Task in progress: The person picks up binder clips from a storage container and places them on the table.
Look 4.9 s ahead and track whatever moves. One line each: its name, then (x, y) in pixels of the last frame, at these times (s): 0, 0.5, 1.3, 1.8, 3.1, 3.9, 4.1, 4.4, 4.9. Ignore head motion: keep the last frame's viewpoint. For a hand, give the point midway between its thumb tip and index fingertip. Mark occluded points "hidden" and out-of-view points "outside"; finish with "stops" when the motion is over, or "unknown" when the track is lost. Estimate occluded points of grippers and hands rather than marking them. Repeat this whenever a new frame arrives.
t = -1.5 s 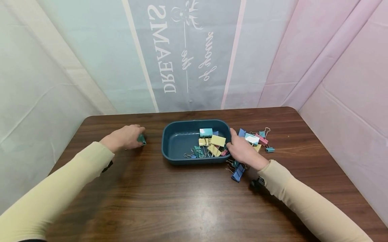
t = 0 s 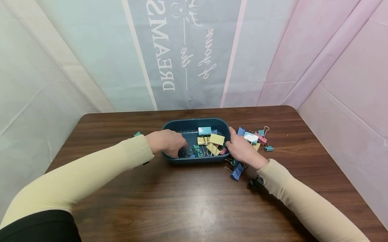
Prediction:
small teal binder clip: hidden hidden (150, 130) (130, 128) hidden (129, 134) stops
left hand: (183, 155) (178, 155) (155, 135) (131, 132) (156, 135) (189, 156) (189, 158) (189, 157) (195, 156)

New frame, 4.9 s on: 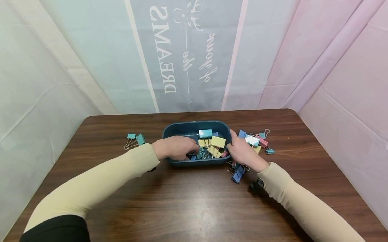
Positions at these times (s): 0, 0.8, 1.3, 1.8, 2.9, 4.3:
small blue binder clip: (193, 158) (194, 156) hidden hidden (150, 138) (140, 154)
left hand: (196, 158) (197, 159) (199, 155) (193, 156) (151, 142) (160, 142)

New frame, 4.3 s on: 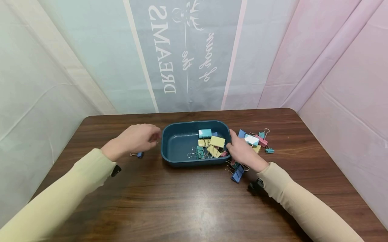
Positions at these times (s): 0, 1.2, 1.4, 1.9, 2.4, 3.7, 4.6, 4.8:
bunch of teal binder clips: (200, 153) (201, 154) (200, 154) (194, 153) (195, 152) (163, 129) (143, 144) (145, 145)
left hand: (159, 142) (202, 154) (200, 154) (195, 152) (199, 154) (166, 132) (146, 147) (147, 148)

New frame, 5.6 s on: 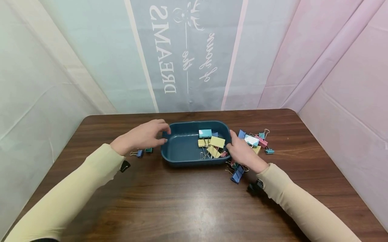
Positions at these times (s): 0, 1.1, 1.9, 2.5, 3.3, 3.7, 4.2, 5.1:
small yellow binder clip: hidden hidden (193, 158) (193, 158) hidden hidden (158, 129) (132, 139)
left hand: (169, 139) (202, 161) (194, 160) (197, 160) (195, 158) (188, 151) (161, 134) (137, 145)

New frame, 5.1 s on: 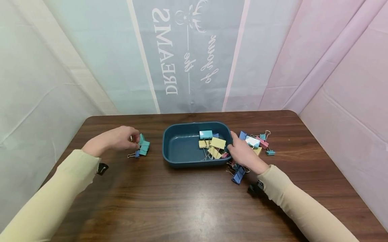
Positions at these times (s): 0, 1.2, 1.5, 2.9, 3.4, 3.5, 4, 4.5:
small yellow binder clip: (133, 139) hidden hidden hidden hidden (142, 145) stops
large teal binder clip: (206, 135) (206, 135) (206, 135) (204, 139) (184, 126) (176, 125) (131, 135) (117, 144)
left hand: (138, 146) (196, 135) (211, 134) (206, 141) (189, 131) (181, 129) (135, 137) (117, 146)

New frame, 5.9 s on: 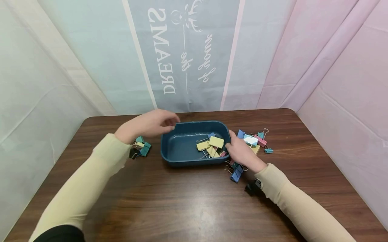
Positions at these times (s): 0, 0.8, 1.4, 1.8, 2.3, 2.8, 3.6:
blue binder clip: (212, 135) (212, 135) (208, 136) (211, 135) (213, 137) (211, 136) (198, 126)
left hand: (178, 126) (214, 131) (215, 138) (216, 139) (214, 141) (214, 142) (204, 130)

